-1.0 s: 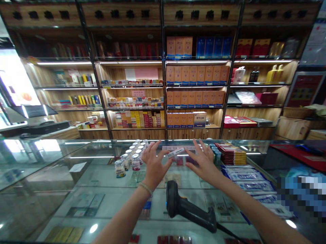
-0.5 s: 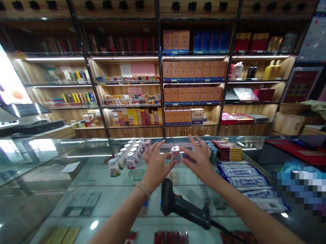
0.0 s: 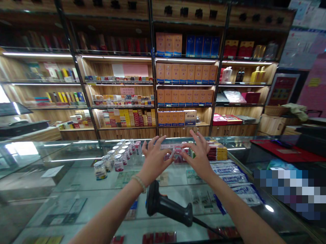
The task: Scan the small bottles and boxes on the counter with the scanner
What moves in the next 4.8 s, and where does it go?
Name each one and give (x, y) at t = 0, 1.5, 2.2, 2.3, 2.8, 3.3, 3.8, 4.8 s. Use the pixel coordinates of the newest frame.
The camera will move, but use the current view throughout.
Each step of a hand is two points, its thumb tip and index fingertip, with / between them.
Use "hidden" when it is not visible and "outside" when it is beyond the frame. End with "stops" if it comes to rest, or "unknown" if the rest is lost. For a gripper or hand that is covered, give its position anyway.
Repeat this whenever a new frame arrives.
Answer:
small pink and white mint box: (177, 155) (189, 158) (189, 157) (189, 157) (188, 156) (188, 156) (188, 155) (183, 158)
left hand: (172, 158)/(171, 156) (185, 156)/(185, 152) (186, 154)/(185, 153) (186, 153)/(185, 153) (185, 152)/(185, 150) (186, 152)/(184, 150) (185, 152)/(184, 142) (182, 150)/(181, 133)
right hand: (182, 150)/(182, 148) (190, 155)/(190, 153) (192, 157)/(191, 151) (191, 157)/(191, 151) (191, 155)/(190, 148) (191, 154)/(190, 147) (190, 155)/(190, 148) (188, 156)/(188, 141)

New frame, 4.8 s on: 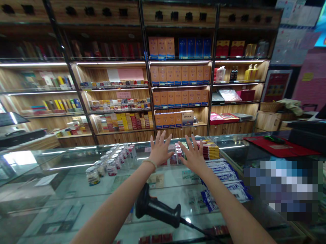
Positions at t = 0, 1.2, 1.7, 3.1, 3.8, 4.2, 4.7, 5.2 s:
small pink and white mint box: (132, 151) hidden hidden (129, 153) (129, 152) (139, 150) (156, 152) (158, 154)
left hand: (173, 153)/(172, 136) (137, 152)/(136, 152) (126, 156)/(124, 150) (125, 154)/(128, 154) (124, 155)/(126, 153) (138, 152)/(138, 150) (152, 156)/(153, 153) (155, 161)/(156, 158)
right hand: (179, 157)/(179, 143) (165, 163)/(165, 156) (148, 155)/(146, 150) (132, 155)/(131, 151) (132, 154)/(133, 152) (142, 150)/(143, 148) (159, 151)/(159, 149) (165, 153)/(165, 150)

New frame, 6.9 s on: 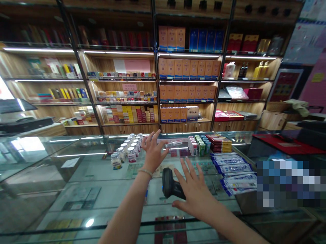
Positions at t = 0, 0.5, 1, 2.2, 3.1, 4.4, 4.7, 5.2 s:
black handheld barcode scanner: (175, 187) (174, 187) (177, 181) (195, 181) (183, 171) (176, 183) (183, 187) (183, 187)
right hand: (171, 203)/(173, 170) (174, 196)/(175, 182) (181, 190)/(178, 180) (195, 194)/(192, 179) (188, 178)/(184, 162) (174, 194)/(175, 173) (172, 203)/(174, 171) (187, 149)/(187, 139)

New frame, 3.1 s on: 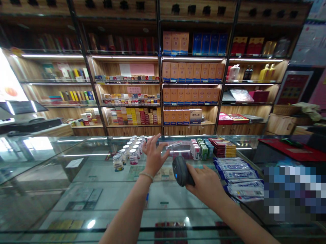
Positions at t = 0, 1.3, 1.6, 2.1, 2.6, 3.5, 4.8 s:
black handheld barcode scanner: (185, 175) (177, 188) (184, 192) stops
small pink and white mint box: (174, 146) (174, 145) (174, 145) (177, 146) (181, 147) (192, 151) (199, 152)
left hand: (168, 149)/(167, 146) (169, 149)/(167, 146) (168, 149)/(167, 147) (171, 150)/(169, 146) (175, 151)/(174, 148) (187, 157)/(187, 155) (197, 152)/(195, 152)
right hand: (189, 182)/(186, 166) (175, 199)/(176, 177) (172, 208)/(175, 175) (189, 152)/(189, 143) (192, 152)/(189, 143) (196, 149)/(195, 146) (200, 153)/(200, 150)

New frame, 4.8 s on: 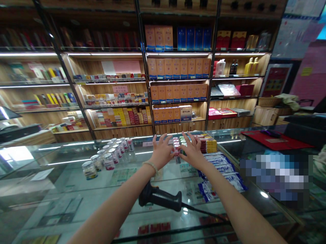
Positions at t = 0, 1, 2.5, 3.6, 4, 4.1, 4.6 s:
small pink and white mint box: (177, 152) (178, 153) (178, 152) (170, 154) stops
left hand: (176, 153)/(174, 153) (175, 153)/(177, 148) (175, 149)/(176, 146) (168, 145)/(167, 130) (153, 143)/(153, 131) (149, 143)/(148, 133) (126, 148)/(126, 141)
right hand: (179, 154)/(179, 150) (181, 155)/(181, 149) (181, 152)/(180, 146) (176, 147)/(175, 134) (167, 149)/(166, 136) (163, 149)/(162, 137) (148, 154)/(147, 142)

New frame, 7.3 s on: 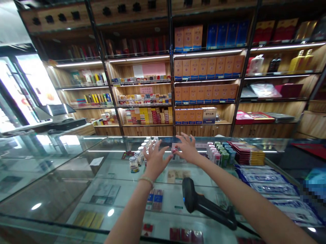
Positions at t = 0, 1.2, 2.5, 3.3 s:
black handheld barcode scanner: (206, 205) (206, 205) (206, 205) (197, 194)
small pink and white mint box: (174, 148) (188, 155) stops
left hand: (171, 155)/(169, 149) (181, 158)/(179, 155) stops
right hand: (174, 151)/(175, 150) (196, 155)/(194, 152) (196, 211)/(196, 178) (201, 205)/(197, 188)

